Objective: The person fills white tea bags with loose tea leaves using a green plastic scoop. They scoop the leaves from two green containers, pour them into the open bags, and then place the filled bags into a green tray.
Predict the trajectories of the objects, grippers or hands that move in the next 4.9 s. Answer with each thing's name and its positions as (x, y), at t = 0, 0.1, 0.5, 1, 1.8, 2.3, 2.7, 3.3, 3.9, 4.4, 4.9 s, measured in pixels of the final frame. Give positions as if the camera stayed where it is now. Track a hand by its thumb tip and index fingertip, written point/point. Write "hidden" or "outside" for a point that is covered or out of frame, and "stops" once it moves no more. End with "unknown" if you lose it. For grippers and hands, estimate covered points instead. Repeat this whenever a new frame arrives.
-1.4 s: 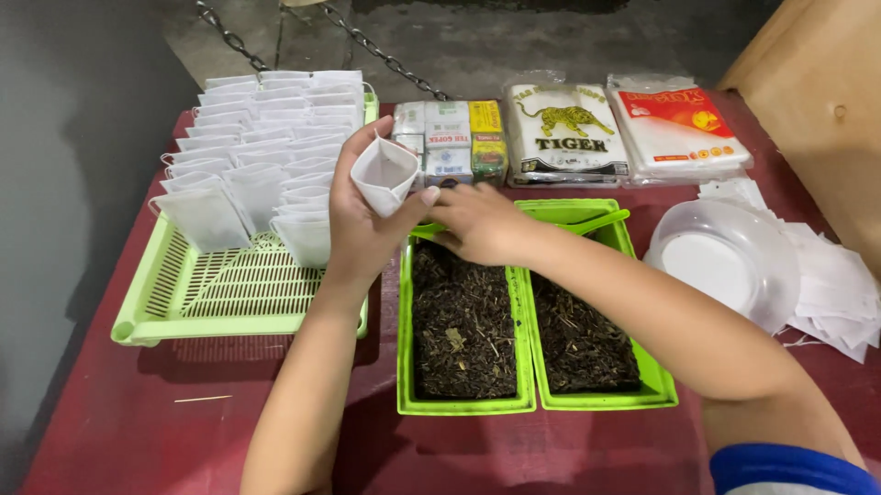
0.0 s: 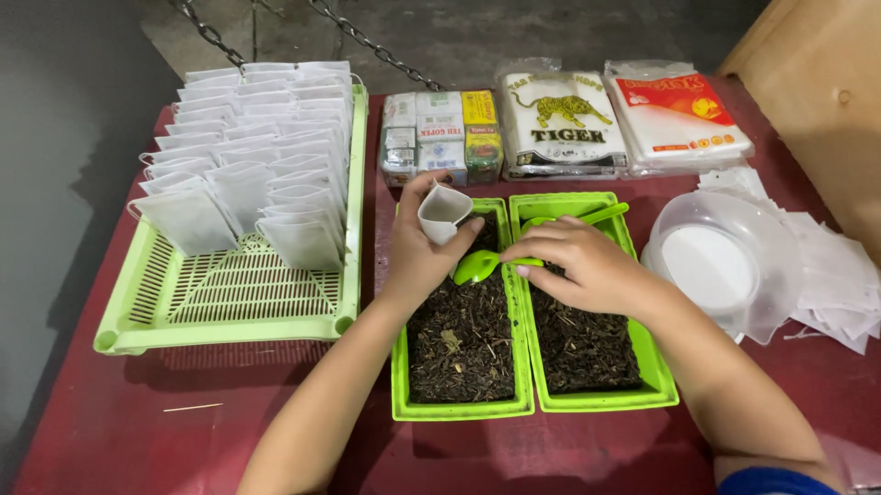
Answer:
open white tea bag: (443, 214) (443, 216) (449, 217) (450, 217) (451, 215) (451, 217) (440, 214) (445, 213) (471, 225) (471, 231) (460, 224)
green plastic scoop: (487, 264) (487, 266) (488, 271) (483, 275) (490, 281) (494, 283) (503, 271) (533, 227) (540, 209) (523, 214) (510, 214)
left hand: (480, 225)/(444, 176) (478, 225)/(443, 177) (482, 228)/(447, 179) (483, 229)/(449, 179) (483, 227)/(451, 180) (485, 230)/(454, 182) (476, 218)/(444, 176) (478, 221)/(450, 176) (495, 249)/(481, 190) (496, 248)/(486, 190) (489, 239)/(473, 186)
right hand: (521, 266)/(503, 259) (519, 265)/(501, 259) (518, 254)/(501, 255) (519, 261)/(501, 262) (521, 258)/(501, 260) (521, 262)/(506, 263) (539, 232)/(523, 240) (602, 187)/(578, 195) (623, 182)/(592, 185) (574, 229)/(564, 210) (549, 258)/(544, 252)

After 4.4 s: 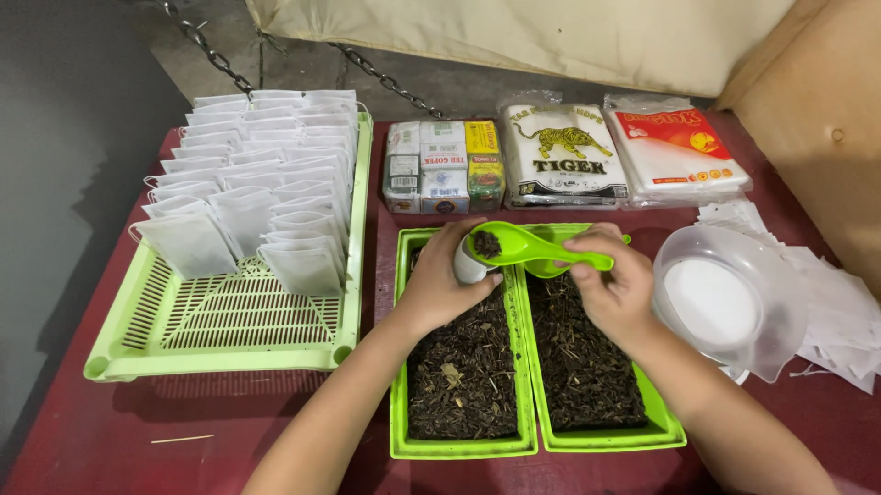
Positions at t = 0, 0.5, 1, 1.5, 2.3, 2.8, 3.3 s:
open white tea bag: (471, 261) (459, 253) (421, 234) (396, 224) (397, 224) (407, 229) (429, 239)
green plastic scoop: (523, 246) (510, 246) (509, 312) (489, 308) (471, 276) (472, 242) (493, 252)
left hand: (495, 279)/(486, 221) (488, 269)/(473, 217) (454, 233)/(419, 202) (432, 218)/(395, 192) (430, 216)/(392, 189) (441, 223)/(406, 196) (462, 239)/(443, 209)
right hand: (574, 262)/(564, 243) (549, 291)/(544, 285) (558, 293)/(540, 285) (523, 308)/(504, 294) (499, 282)/(484, 272) (492, 266)/(484, 258) (522, 262)/(516, 248)

